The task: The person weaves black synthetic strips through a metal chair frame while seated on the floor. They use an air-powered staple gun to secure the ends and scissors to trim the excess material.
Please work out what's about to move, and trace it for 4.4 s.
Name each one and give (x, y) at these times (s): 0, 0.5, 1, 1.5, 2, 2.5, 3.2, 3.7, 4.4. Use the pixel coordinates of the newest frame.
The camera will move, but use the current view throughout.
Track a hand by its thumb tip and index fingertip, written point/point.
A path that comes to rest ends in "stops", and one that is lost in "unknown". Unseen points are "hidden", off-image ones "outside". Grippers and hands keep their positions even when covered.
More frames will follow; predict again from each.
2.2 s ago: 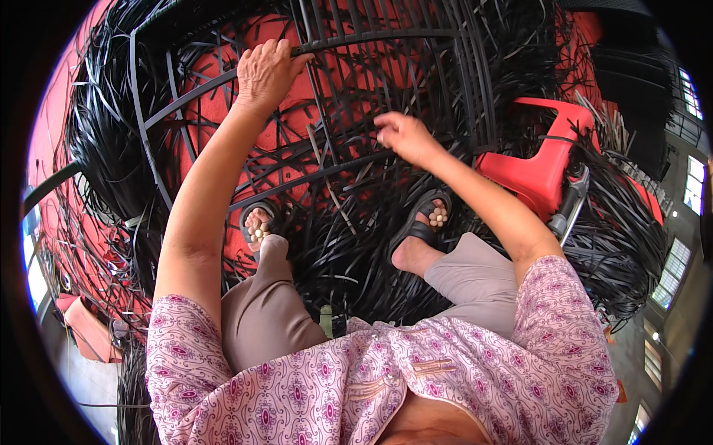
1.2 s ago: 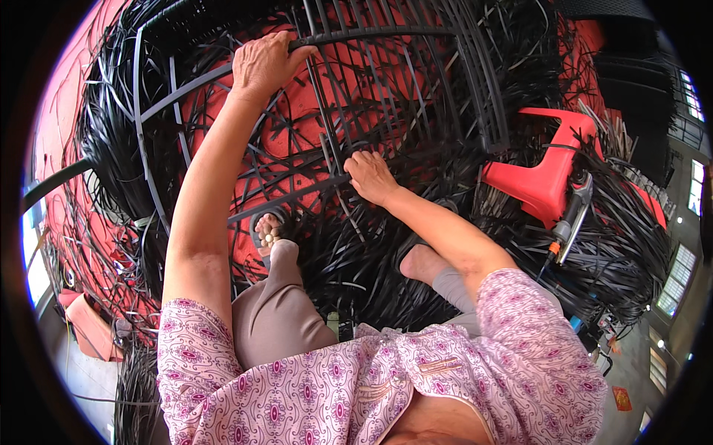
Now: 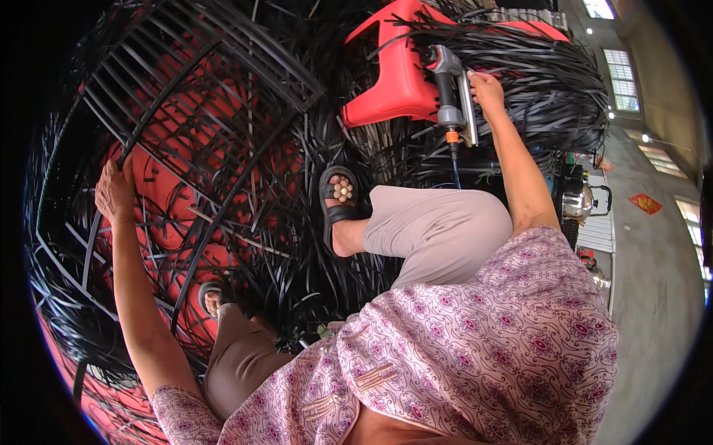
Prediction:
black metal chair frame: (173, 161) (142, 185) (134, 189) (138, 190) (142, 198) (144, 201) (140, 198) (158, 170) (174, 171)
gray pneumatic staple gun: (451, 91) (455, 97) (477, 77) (141, 134) (125, 179) (126, 176) (134, 158) (445, 52) (444, 74)
left hand: (132, 153)/(117, 165) (137, 150)/(119, 165) (140, 145)/(127, 158) (141, 144)/(127, 155) (141, 142)/(126, 155) (141, 144)/(127, 154) (144, 151)/(126, 158) (130, 149)/(120, 138) (106, 162)/(109, 149)
right hand: (473, 75)/(476, 82) (442, 94)/(464, 83) (479, 69)/(494, 71) (177, 114)/(186, 100) (150, 165)/(157, 157) (146, 170)/(154, 159) (150, 151)/(160, 142) (436, 51)/(438, 49) (501, 154)/(513, 141)

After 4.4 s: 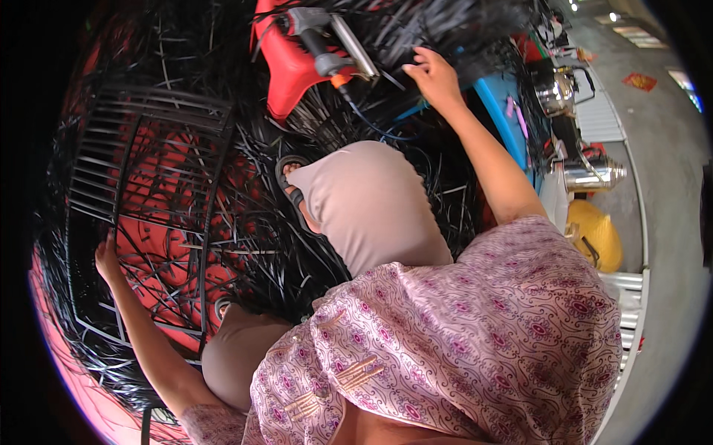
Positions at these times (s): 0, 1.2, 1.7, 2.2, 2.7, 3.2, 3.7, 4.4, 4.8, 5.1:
black metal chair frame: (150, 228) (136, 242) (136, 242) (136, 242) (137, 243) (137, 244) (137, 239) (145, 220) (92, 246) (98, 278)
purple-handled scissors: (515, 111) hidden (66, 354) (72, 216) (113, 209) (117, 212) (119, 132) (534, 86) (499, 99) (514, 107)
left hand: (107, 250)/(105, 240) outside/(152, 366) (48, 298)/(59, 252) (91, 249)/(89, 244) (107, 228)/(107, 226) (103, 226)/(106, 224) (121, 282)/(122, 282) (208, 282)/(199, 280) (130, 289)/(126, 307) (92, 315)/(91, 330)
right hand: (404, 65)/(413, 47) (383, 397)/(223, 345) (76, 330)/(61, 306) (92, 205)/(90, 201) (137, 186)/(110, 186) (136, 192)/(114, 196) (153, 118)/(145, 81) (512, 82)/(537, 85) (495, 88)/(501, 90) (512, 68)/(531, 62)

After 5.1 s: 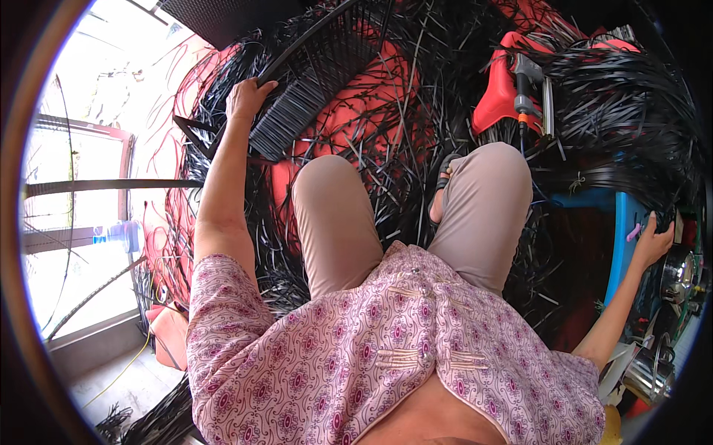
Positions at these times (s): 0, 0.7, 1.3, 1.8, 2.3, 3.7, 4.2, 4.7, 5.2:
black metal chair frame: (301, 78) (287, 146) (291, 146) (298, 145) (294, 140) (299, 122) (287, 130) (284, 132) (284, 138)
black synthetic strip: hidden hidden (308, 111) (303, 102) (307, 100) (300, 29) (349, 137) (293, 113) (295, 124)
left hand: (274, 84)/(259, 90) (256, 165)/(244, 170) (269, 177)/(254, 174) (304, 127)/(295, 132) (298, 117)/(303, 92) (279, 106)/(282, 79) (277, 111)/(282, 84) (277, 113)/(282, 88) (281, 115)/(286, 96)
right hand: (654, 209)/(672, 216) (330, 80)/(327, 69) (305, 115)/(315, 115) (310, 103)/(308, 92) (314, 100)/(313, 93) unknown

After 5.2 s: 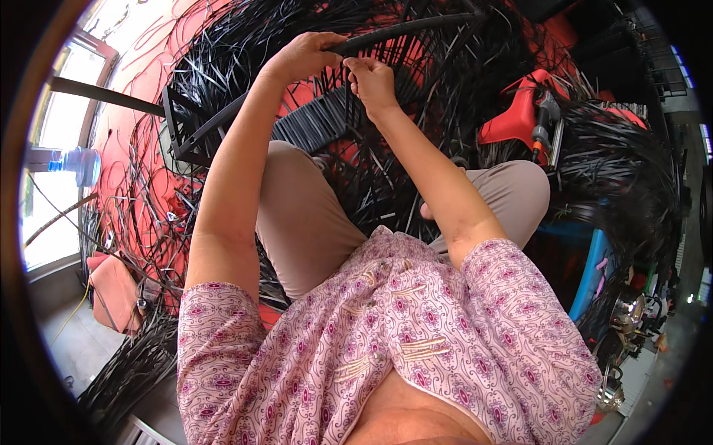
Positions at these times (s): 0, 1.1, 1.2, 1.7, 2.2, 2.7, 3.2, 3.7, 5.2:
black metal chair frame: (323, 87) (335, 88) (335, 85) (338, 88) (336, 94) (349, 102) (334, 89) (331, 98) (344, 79)
black synthetic strip: (346, 76) (358, 82) (360, 83) (362, 76) (363, 79) (360, 56) (299, 17) (363, 123) (338, 86)
left hand: (337, 60)/(346, 44) (348, 59)/(351, 53) (351, 57)/(354, 60) (361, 65)/(365, 74) (356, 60)/(358, 66) (350, 47)/(350, 49) (294, 22)/(311, 26) (350, 172)/(367, 193) (337, 59)/(326, 76)
right hand: (350, 60)/(345, 68) (364, 66)/(369, 67) (365, 66)/(369, 68) (363, 71)/(373, 72) (369, 76)/(377, 76) (376, 73)/(388, 61) (355, 51)/(348, 37) (342, 51)/(339, 40) (342, 59)/(346, 44)

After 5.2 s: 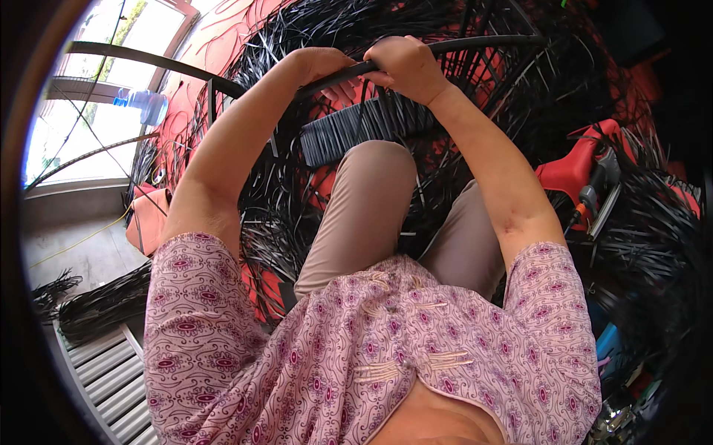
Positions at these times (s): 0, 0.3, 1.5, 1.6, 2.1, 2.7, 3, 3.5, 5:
black metal chair frame: (368, 95) (372, 94) (369, 98) (368, 98) (361, 101) (367, 68) (351, 52) (352, 29) (372, 49)
black synthetic strip: (363, 100) (368, 93) (355, 167) (354, 160) (337, 173) (363, 103) (361, 99) (362, 57) (311, 89)
left hand: (368, 72)/(357, 86) (360, 56)/(360, 61) (304, 215)/(314, 235) (291, 221)/(299, 241) (287, 240)/(291, 256) (353, 4)/(347, 4) outside outside (336, 11)/(338, 0)
right hand: (368, 73)/(373, 58) (366, 74)/(372, 61) (361, 75)/(365, 55) (360, 75)/(364, 55) (356, 73)/(363, 54) (350, 14)/outside (329, 9)/outside (358, 42)/(366, 35) (313, 120)/(316, 115)

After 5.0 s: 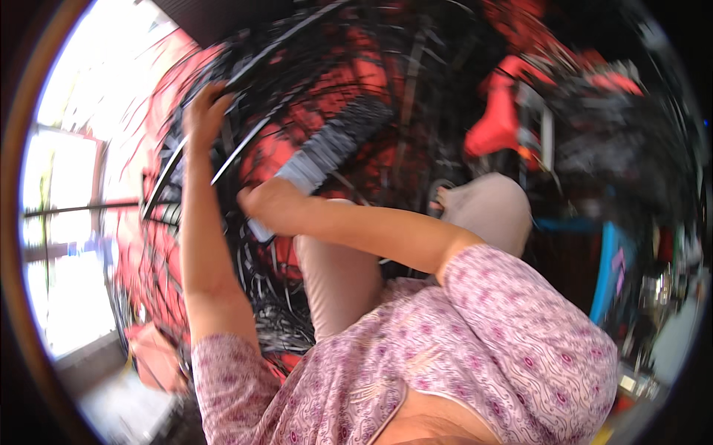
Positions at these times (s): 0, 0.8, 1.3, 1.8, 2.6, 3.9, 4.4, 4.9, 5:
black metal chair frame: (273, 117) (291, 134) (288, 139) (296, 138) (298, 145) (289, 142) (266, 163) (260, 155) (258, 157)
black synthetic strip: hidden hidden hidden hidden hidden (634, 167) (495, 65) (243, 107) (279, 144)
left hand: (226, 98)/(223, 86) (229, 112)/(231, 101) (229, 116)/(231, 106) (232, 114)/(235, 104) (238, 117)/(240, 107) (248, 118)/(248, 107) (248, 122)/(244, 112) (258, 109)/(246, 109) (256, 107)/(246, 109)
right hand: (256, 210)/(256, 204) (581, 213)/(581, 212) (583, 197)/(582, 198) (600, 197)/(601, 194) (588, 209)/(585, 207) (625, 180)/(627, 180) (445, 16)/(446, 11) (298, 146)/(300, 138) (300, 162)/(300, 156)

